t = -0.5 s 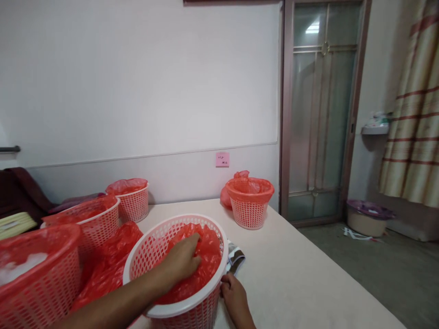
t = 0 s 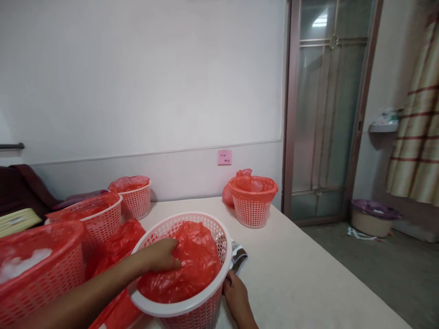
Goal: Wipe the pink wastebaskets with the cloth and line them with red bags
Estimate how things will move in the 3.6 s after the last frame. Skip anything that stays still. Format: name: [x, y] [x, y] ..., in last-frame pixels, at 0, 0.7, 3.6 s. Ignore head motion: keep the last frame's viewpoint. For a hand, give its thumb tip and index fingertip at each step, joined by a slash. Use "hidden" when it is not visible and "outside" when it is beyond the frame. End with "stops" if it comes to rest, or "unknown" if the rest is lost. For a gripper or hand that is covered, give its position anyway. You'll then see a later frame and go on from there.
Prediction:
filled red plastic bag: [187, 261] [188, 261] [291, 257]
pink perforated wastebasket: [184, 281] [184, 280] [174, 262]
left hand: [176, 262]/[176, 257] [179, 269]/[183, 246] [279, 202]/[276, 202]
right hand: [225, 280]/[218, 276] [224, 279]/[218, 273] [255, 281]/[251, 288]

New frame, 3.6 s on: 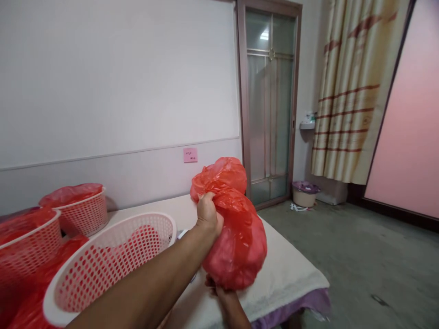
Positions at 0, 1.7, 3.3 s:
filled red plastic bag: [233, 238] [214, 271] [214, 271]
right hand: [211, 266]/[208, 274] outside [226, 297]/[231, 278]

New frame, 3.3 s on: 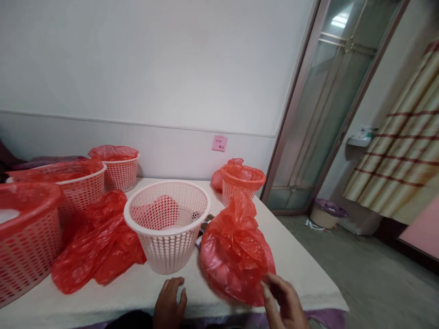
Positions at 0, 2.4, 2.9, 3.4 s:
filled red plastic bag: [237, 256] [248, 267] [288, 244] [260, 229]
left hand: [181, 287]/[184, 281] [226, 270]/[222, 251] [197, 272]/[201, 272] [197, 276]/[200, 277]
right hand: [266, 286]/[269, 270] [275, 252]/[268, 252] [306, 209]/[302, 209] [271, 213]/[272, 212]

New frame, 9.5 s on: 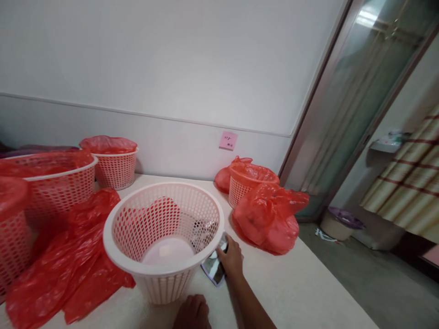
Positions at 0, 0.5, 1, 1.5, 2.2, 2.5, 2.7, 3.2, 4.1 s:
brown, grey and white striped cloth: [215, 260] [215, 269] [228, 312] [228, 315] [253, 290] [250, 296] [248, 299] [254, 308] [245, 304]
right hand: [220, 247]/[227, 236] [228, 271]/[224, 261] [248, 323]/[239, 310] [252, 310]/[248, 311] [296, 285]/[289, 283] [306, 303]/[300, 296] [291, 312]/[281, 287] [298, 300]/[291, 295] [285, 295]/[285, 300]

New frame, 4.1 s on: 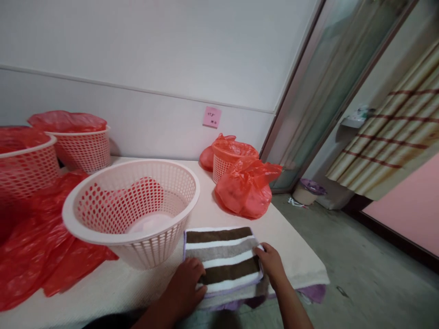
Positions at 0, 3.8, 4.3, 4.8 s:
brown, grey and white striped cloth: [222, 259] [215, 264] [218, 266] [210, 263]
left hand: [201, 290]/[205, 279] [208, 249]/[207, 252] [221, 272]/[217, 258] [202, 261]/[201, 246]
right hand: [254, 248]/[254, 252] [242, 253]/[226, 242] unknown

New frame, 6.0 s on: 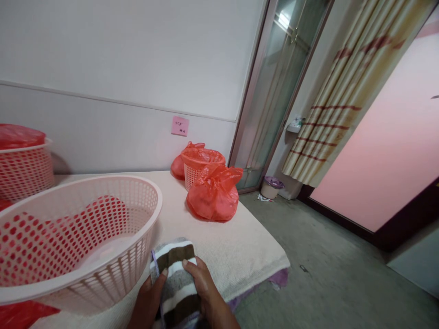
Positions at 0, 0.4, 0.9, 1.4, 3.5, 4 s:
brown, grey and white striped cloth: [176, 281] [176, 283] [181, 279] [178, 280] [188, 283] [197, 275]
left hand: [168, 267]/[168, 267] [164, 264]/[169, 264] [164, 267]/[163, 263] [170, 270]/[167, 278] unknown
right hand: [184, 262]/[179, 256] [185, 262]/[183, 260] [190, 255]/[189, 253] [186, 258]/[183, 256] [194, 263]/[193, 256] [204, 258]/[203, 251]

